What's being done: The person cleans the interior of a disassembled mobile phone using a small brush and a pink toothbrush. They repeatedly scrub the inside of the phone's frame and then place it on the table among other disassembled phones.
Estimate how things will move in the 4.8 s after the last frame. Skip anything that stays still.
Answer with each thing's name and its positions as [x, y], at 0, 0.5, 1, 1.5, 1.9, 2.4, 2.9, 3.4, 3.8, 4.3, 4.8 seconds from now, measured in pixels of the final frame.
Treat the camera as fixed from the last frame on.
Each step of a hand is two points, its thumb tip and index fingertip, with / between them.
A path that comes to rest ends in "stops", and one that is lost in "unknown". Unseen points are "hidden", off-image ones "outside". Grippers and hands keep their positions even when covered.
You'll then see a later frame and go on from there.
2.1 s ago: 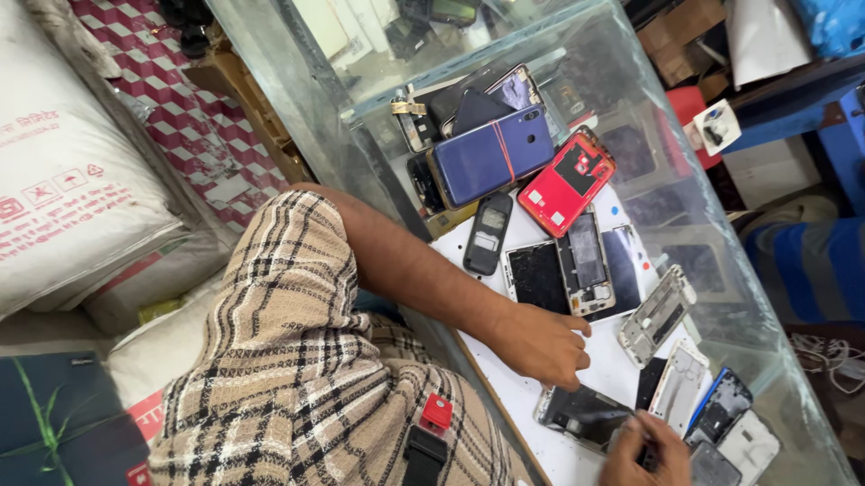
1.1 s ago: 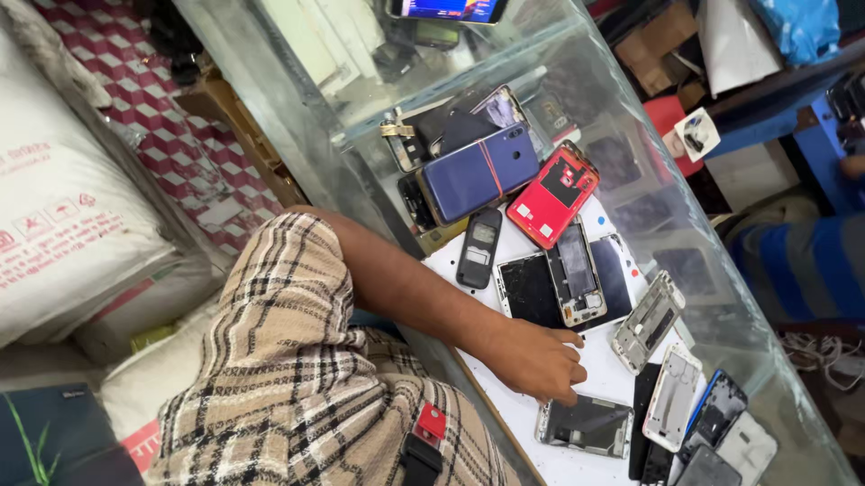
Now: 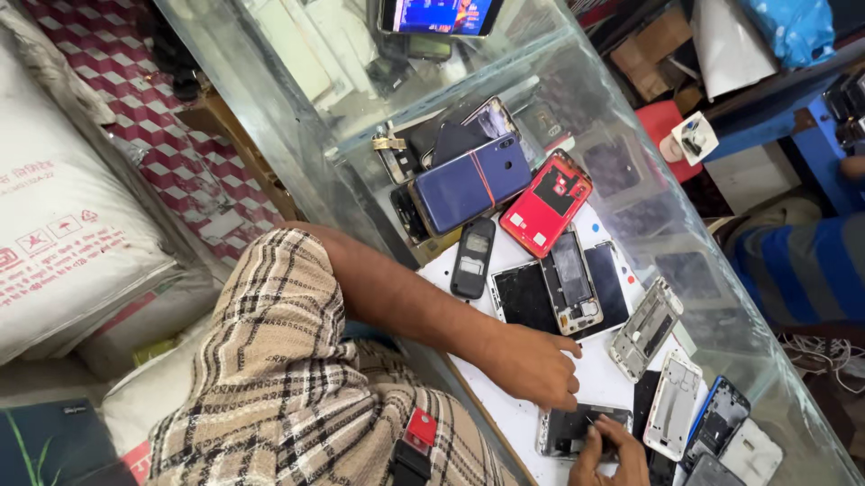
dark phone frame with silver edges: [585, 432] [580, 424] [576, 426] [578, 423] [574, 422] [621, 405] [623, 410] [628, 403] [624, 403] [626, 404] [628, 408]
small thin metal blade tool: [592, 423] [592, 419] [591, 417] [590, 410] [588, 402] [585, 390] [577, 385] [597, 384] [572, 376] [614, 385] hidden
left hand: [544, 413]/[557, 399] [543, 408]/[584, 396] [530, 408]/[539, 400] [532, 406]/[542, 397] [520, 411]/[540, 398] [562, 380]/[562, 383] [561, 381]/[562, 387] [567, 383]/[570, 385] stops
right hand: [597, 423]/[603, 422] [610, 423]/[621, 420] [584, 422]/[588, 401] [599, 410]/[613, 402] [585, 428]/[593, 423] [593, 405]/[603, 400] [585, 402]/[595, 396] [599, 392]/[606, 394] [579, 392]/[588, 397] [600, 387]/[605, 395] [591, 387]/[597, 397]

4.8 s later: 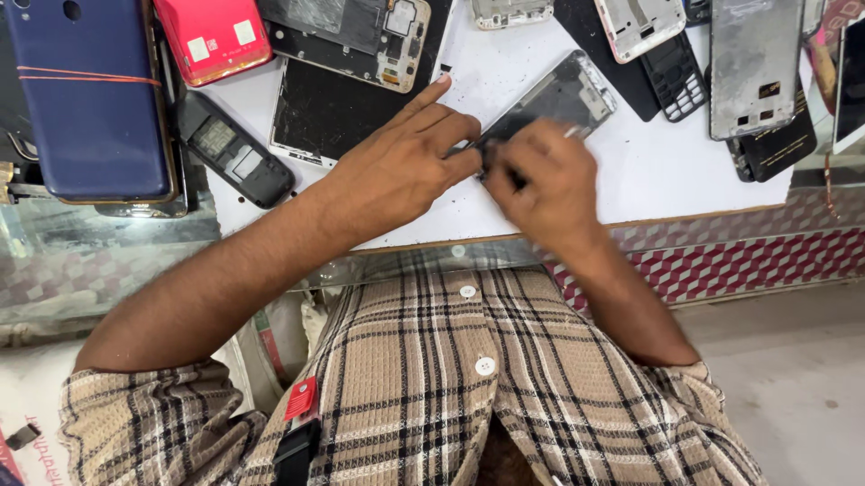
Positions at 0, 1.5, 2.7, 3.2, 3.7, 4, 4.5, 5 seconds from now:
dark phone frame with silver edges: [545, 124] [533, 142] [490, 195] [506, 184] [522, 150] [541, 158] [545, 155] [549, 156]
small thin metal blade tool: hidden [467, 161] [485, 164] [516, 139] [491, 140] [478, 140] [481, 140] [487, 138]
left hand: [452, 167]/[469, 163] [483, 210]/[482, 103] [445, 229]/[468, 126] [449, 241]/[452, 178] [468, 263]/[469, 161] [467, 270]/[481, 166] [467, 259]/[480, 168] [467, 262]/[482, 166]
right hand: [499, 139]/[510, 145] [481, 166]/[482, 152] [500, 168]/[492, 148] [528, 139]/[526, 129] [495, 141]/[493, 122] [497, 146]/[495, 132] [497, 146]/[501, 141] [503, 145]/[508, 138]

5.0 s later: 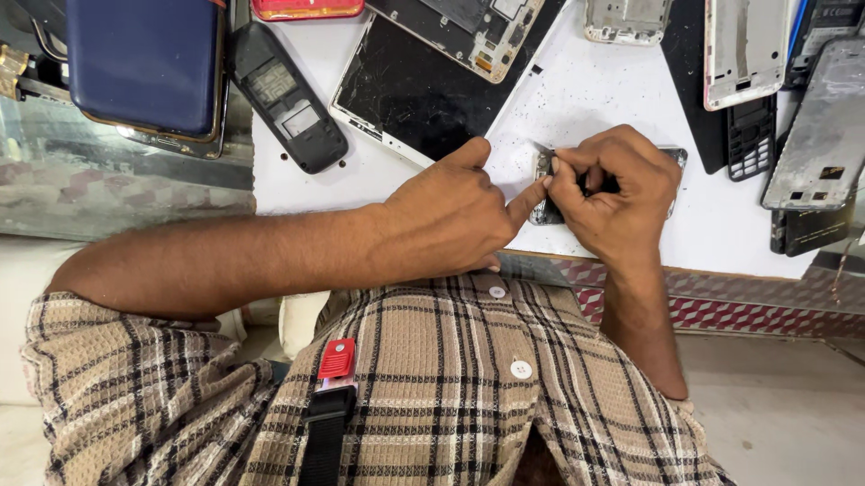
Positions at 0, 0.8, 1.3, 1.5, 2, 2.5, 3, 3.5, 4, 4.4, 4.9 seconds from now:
dark phone frame with silver edges: [607, 186] [606, 183] [609, 181] [606, 182] [603, 180] [551, 231] [557, 220] [557, 175] [593, 167] [595, 164] [595, 171]
small thin metal blade tool: [543, 150] [544, 145] [547, 152] [548, 142] [585, 131] [597, 162] [582, 169] [559, 160] [536, 151] [532, 149] [547, 148]
left hand: [492, 273]/[533, 179] [492, 273]/[531, 179] [491, 274]/[530, 180] [489, 273]/[532, 177] [480, 271]/[531, 177] [487, 272]/[524, 190] [491, 261]/[511, 186] [470, 247]/[506, 169] [468, 242]/[511, 152] [471, 245]/[501, 155] [469, 242]/[499, 160]
right hand: [558, 161]/[566, 156] [557, 159]/[566, 158] [554, 165]/[560, 157] [560, 160]/[568, 154] [598, 142]/[605, 138] [608, 175]/[614, 172] [596, 174]/[605, 173] [614, 178]/[622, 168] [547, 167]/[553, 153] [542, 162]/[549, 151] [554, 163]/[562, 160]

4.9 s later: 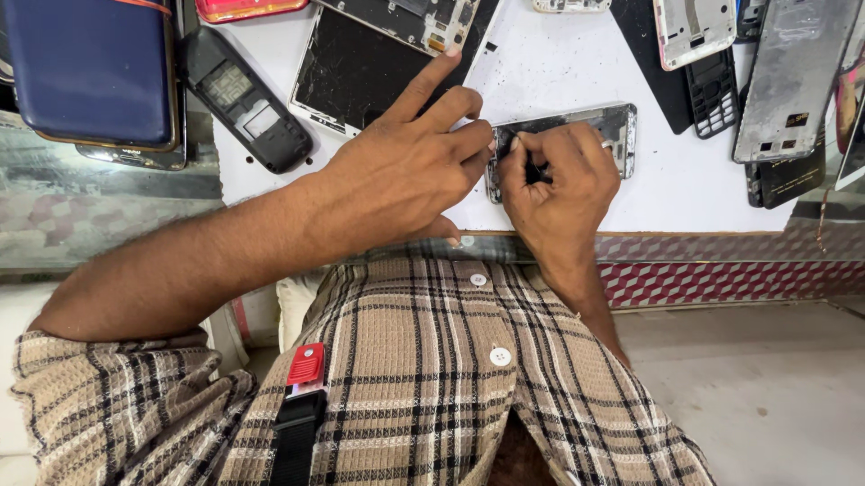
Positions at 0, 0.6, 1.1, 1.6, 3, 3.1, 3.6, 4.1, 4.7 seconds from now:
small thin metal blade tool: [511, 134] [623, 119] [495, 153] [634, 98] [613, 100] [586, 111] [566, 117] [621, 100] [648, 109]
left hand: [443, 236]/[463, 150] [443, 233]/[476, 167] [454, 228]/[478, 165] [444, 228]/[474, 160] [449, 228]/[466, 158] [450, 228]/[470, 157] [446, 228]/[467, 157] [447, 225]/[463, 163] [467, 231]/[473, 160]
right hand: [520, 148]/[527, 144] [621, 135]/[629, 128] [516, 162]/[522, 155] [635, 106]/[649, 102] [611, 109]/[619, 112] [589, 121]/[596, 124] [572, 124]/[581, 127] [627, 102]/[630, 110] [649, 122]/[657, 110]

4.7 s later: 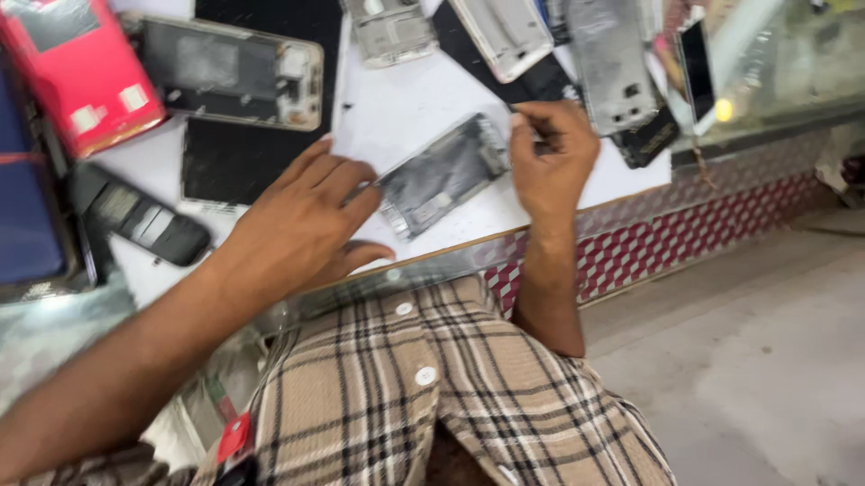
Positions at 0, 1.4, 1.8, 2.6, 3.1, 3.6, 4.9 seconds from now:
dark phone frame with silver edges: [441, 175] [399, 171] [391, 175] [384, 175] stops
small thin metal blade tool: [511, 108] [436, 138] [422, 132] [425, 131] [436, 142] [420, 133] [424, 133]
left hand: [386, 260]/[370, 199] [414, 212]/[414, 135] [415, 214]/[404, 144] [412, 214]/[404, 146] [409, 217]/[405, 145] [408, 217]/[405, 147] [409, 211]/[394, 140]
right hand: [517, 117]/[517, 106] [454, 153]/[451, 139] [438, 140]/[431, 129] [438, 138]/[433, 131] [440, 136]/[436, 129] [439, 139]/[435, 132] [437, 132]/[428, 127]

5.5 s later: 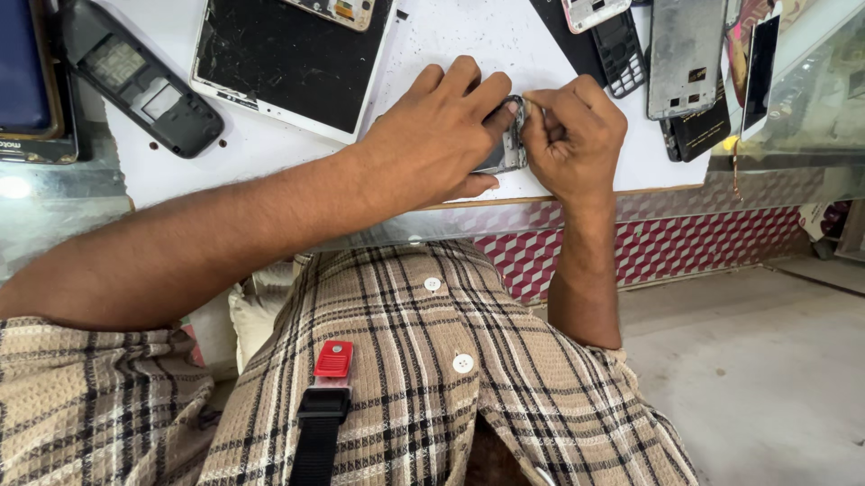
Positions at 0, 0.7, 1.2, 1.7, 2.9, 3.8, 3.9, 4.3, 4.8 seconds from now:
dark phone frame with silver edges: [472, 138] [499, 154] [491, 150] [496, 152] [478, 163] [463, 167] [463, 167] [458, 165] [453, 165]
small thin metal blade tool: [519, 96] [531, 112] [530, 122] [524, 114] [540, 121] [517, 132] stops
left hand: [487, 183]/[494, 103] [487, 194]/[492, 133] [486, 195]/[490, 130] [486, 195]/[495, 129] [487, 194]/[501, 112] [483, 196]/[498, 115] [484, 197]/[498, 112] [485, 190]/[499, 109] [475, 188]/[506, 106]
right hand: [534, 101]/[533, 93] [540, 121]/[544, 121] [538, 123]/[540, 123] [534, 119]/[536, 114] [551, 121]/[557, 117] [529, 131]/[536, 125] [529, 132]/[535, 125] [529, 130]/[535, 122] [519, 129]/[530, 129]

